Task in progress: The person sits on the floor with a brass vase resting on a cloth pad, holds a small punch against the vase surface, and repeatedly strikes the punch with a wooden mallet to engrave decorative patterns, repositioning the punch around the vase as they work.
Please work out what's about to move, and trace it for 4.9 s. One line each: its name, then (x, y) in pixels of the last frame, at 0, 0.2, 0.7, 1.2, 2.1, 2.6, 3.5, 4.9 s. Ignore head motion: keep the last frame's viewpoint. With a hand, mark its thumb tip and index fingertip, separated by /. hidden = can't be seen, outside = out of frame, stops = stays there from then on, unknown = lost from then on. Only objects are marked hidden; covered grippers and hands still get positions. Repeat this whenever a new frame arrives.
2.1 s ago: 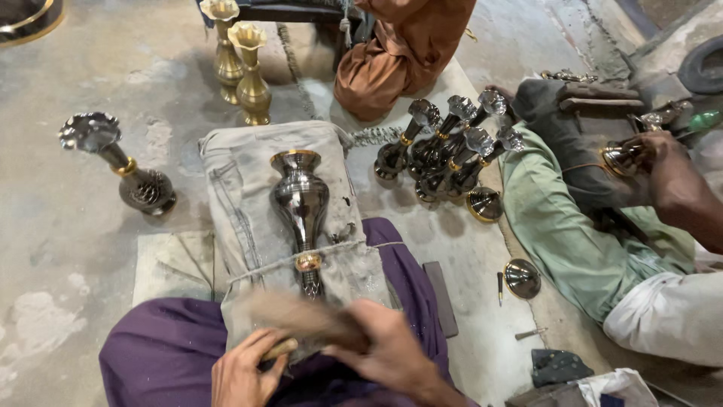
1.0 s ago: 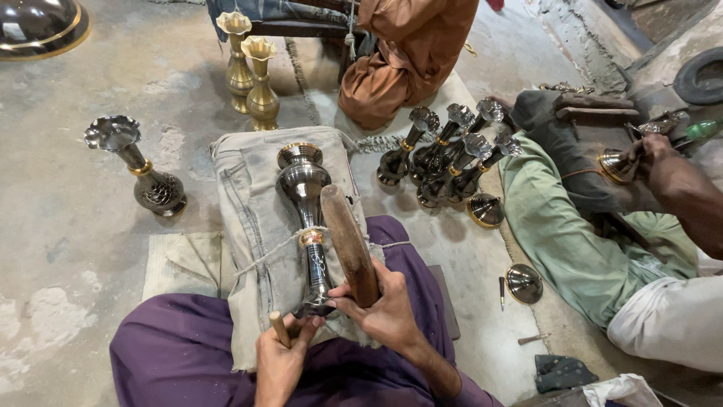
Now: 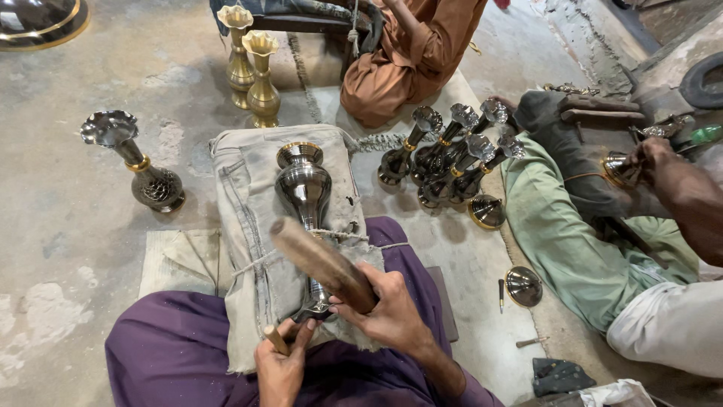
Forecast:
flat wooden mallet stick: (328, 269) (319, 273) (343, 244) (298, 294) (366, 270) (347, 286) (449, 253) (372, 212)
small engraving punch: (278, 341) (289, 335) (293, 335) (291, 335) (291, 374) (305, 377) (257, 278) (314, 245)
left hand: (311, 322)/(313, 322) (319, 321)/(322, 321) (320, 327)/(333, 323) (319, 322)/(322, 329) (285, 344)/(294, 311) (299, 351)/(309, 322) (260, 273)/(266, 268) (313, 272)/(309, 238)
right hand: (332, 308)/(340, 278) (332, 308)/(344, 279) (333, 302)/(337, 265) (321, 325)/(328, 287) (339, 330)/(351, 300) (335, 324)/(344, 297) (391, 283)/(408, 271) (402, 238)/(387, 195)

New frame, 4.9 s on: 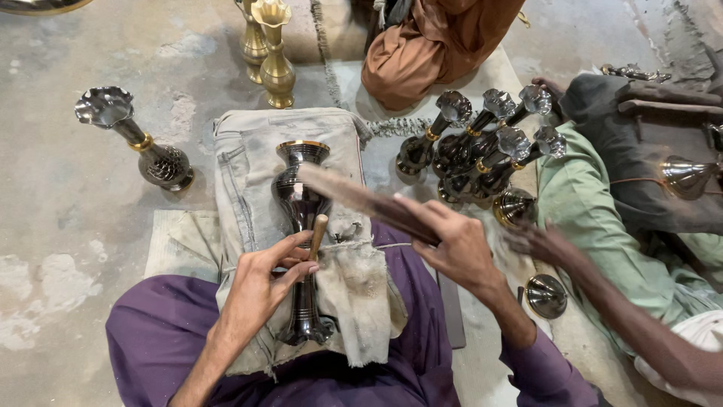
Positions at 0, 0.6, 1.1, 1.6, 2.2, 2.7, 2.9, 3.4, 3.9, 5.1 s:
flat wooden mallet stick: (382, 208) (380, 186) (379, 187) (375, 200) (378, 208) (376, 208) (383, 215) (393, 221) (386, 215) (398, 233)
small engraving punch: (316, 240) (313, 238) (297, 237) (299, 238) (300, 242) (301, 244) (303, 245) (309, 243) (315, 238) (330, 240)
left hand: (312, 268)/(312, 232) (313, 266)/(305, 231) (303, 264)/(288, 230) (306, 264)/(293, 229) (308, 268)/(294, 235) (307, 272)/(294, 238) (311, 271)/(297, 237) (314, 266)/(304, 232) (317, 264)/(308, 226) (323, 265)/(325, 228)
right hand: (413, 239)/(399, 191) (409, 226)/(392, 166) (418, 223)/(392, 170) (409, 227)/(382, 179) (407, 227)/(366, 183) (399, 229)/(367, 183) (410, 231)/(374, 192) (424, 242)/(397, 200) (417, 245)/(396, 198) (424, 264)/(410, 219)

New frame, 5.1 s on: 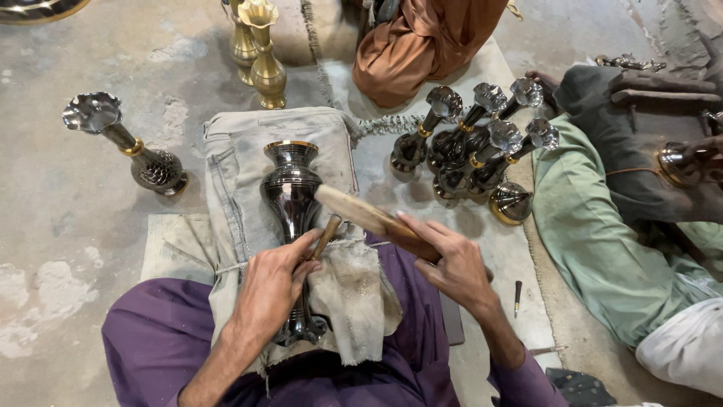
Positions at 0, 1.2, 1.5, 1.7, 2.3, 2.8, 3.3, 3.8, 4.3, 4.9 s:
flat wooden mallet stick: (393, 231) (403, 238) (400, 236) (392, 251) (420, 218) (427, 238) (452, 221) (388, 212) (394, 194) (385, 185)
small engraving punch: (324, 240) (331, 241) (326, 240) (327, 240) (333, 246) (333, 248) (306, 237) (316, 239) (311, 237) (299, 236)
left hand: (318, 265)/(319, 228) (319, 264)/(326, 230) (320, 268)/(321, 231) (321, 269)/(324, 231) (322, 273)/(326, 236) (325, 274)/(329, 238) (307, 264)/(300, 227) (310, 266)/(311, 227) (309, 265)/(308, 227) (309, 266)/(293, 232)
right hand: (421, 262)/(405, 216) (430, 276)/(415, 227) (420, 272)/(408, 225) (418, 278)/(395, 234) (426, 264)/(428, 215) (431, 268)/(425, 222) (427, 266)/(434, 222) (414, 241)/(401, 200) (438, 221)/(399, 170) (418, 201)/(366, 167)

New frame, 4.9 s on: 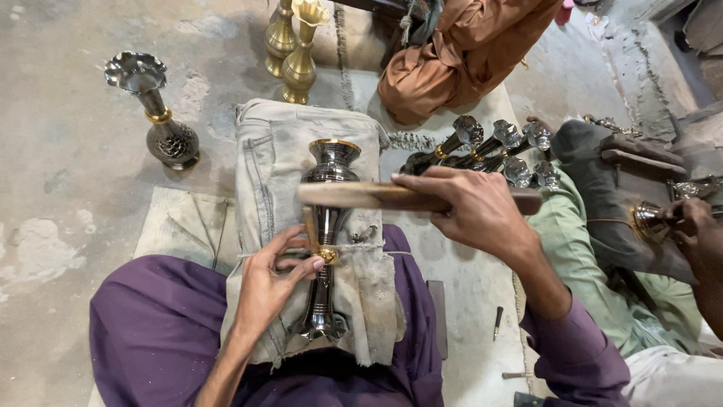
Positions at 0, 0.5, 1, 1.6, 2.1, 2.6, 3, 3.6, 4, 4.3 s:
flat wooden mallet stick: (409, 197) (390, 184) (401, 199) (418, 227) (416, 243) (436, 244) (419, 244) (413, 228) (388, 186) (372, 187)
small engraving punch: (311, 232) (296, 237) (313, 238) (332, 240) (345, 247) (348, 258) (348, 254) (330, 244) (305, 241) (299, 245)
left hand: (317, 263)/(304, 227) (309, 263)/(289, 229) (319, 267)/(306, 229) (329, 268)/(328, 228) (331, 272)/(341, 235) (331, 279)/(348, 242) (334, 278)/(348, 240) (327, 275)/(324, 237) (312, 271)/(300, 235) (309, 273)/(292, 239)
right hand: (436, 217)/(395, 177) (419, 195)/(377, 166) (445, 221)/(402, 179) (443, 264)/(430, 210) (440, 269)/(432, 228) (446, 273)/(448, 225) (443, 265)/(434, 223) (441, 252)/(414, 204) (427, 221)/(397, 167) (417, 215)/(374, 165)

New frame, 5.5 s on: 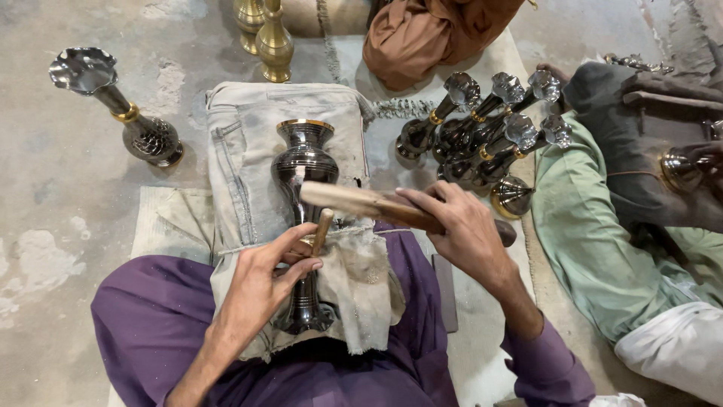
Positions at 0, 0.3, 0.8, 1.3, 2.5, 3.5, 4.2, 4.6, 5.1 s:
flat wooden mallet stick: (398, 210) (407, 214) (420, 225) (458, 248) (295, 355) (373, 189) (390, 202) (398, 222) (411, 218)
small engraving punch: (321, 233) (326, 236) (336, 238) (343, 264) (249, 244) (296, 229) (320, 225) (335, 231) (345, 233)
left hand: (318, 263)/(315, 225) (320, 264)/(319, 226) (325, 264)/(330, 228) (327, 278)/(347, 248) (270, 254)/(246, 236) (302, 254)/(291, 222) (315, 253)/(312, 215) (323, 255)/(331, 220) (329, 258)/(338, 224)
right hand: (432, 231)/(403, 188) (431, 242)/(421, 203) (427, 255)/(425, 224) (426, 263)/(430, 250) (306, 346)/(293, 332) (395, 221)/(396, 176) (424, 229)/(408, 184) (427, 254)/(414, 210) (430, 258)/(426, 211)

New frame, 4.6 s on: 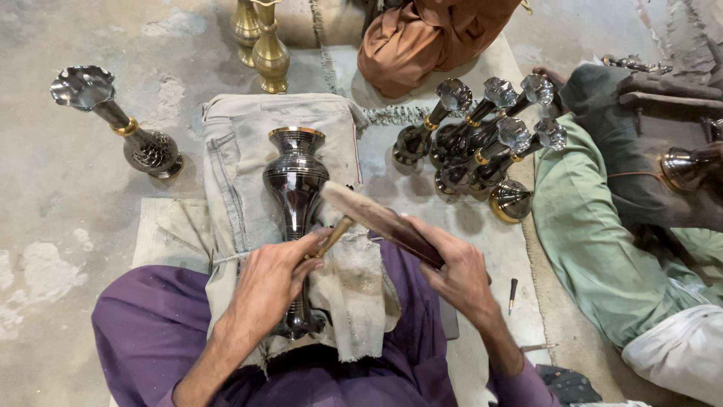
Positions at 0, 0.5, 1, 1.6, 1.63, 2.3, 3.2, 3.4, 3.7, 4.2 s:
flat wooden mallet stick: (395, 228) (408, 224) (396, 210) (375, 189) (383, 194) (366, 186) (421, 219) (417, 230) (435, 223) (435, 224)
small engraving punch: (331, 239) (340, 240) (291, 232) (295, 232) (294, 233) (293, 245) (332, 239) (335, 239) (339, 245) (338, 247)
left hand: (319, 263)/(326, 228) (325, 265)/(334, 232) (301, 260)/(287, 225) (303, 259)/(289, 229) (303, 259)/(288, 228) (307, 267)/(289, 238) (323, 266)/(326, 228) (325, 269)/(330, 233) (325, 273)/(332, 234) (328, 272)/(337, 234)
right hand: (425, 260)/(411, 216) (427, 264)/(422, 216) (420, 239)/(407, 195) (419, 212)/(373, 160) (418, 209)/(371, 161) (416, 210)/(373, 158) (438, 259)/(428, 200) (439, 269)/(432, 216) (439, 266)/(447, 216) (436, 264)/(440, 216)

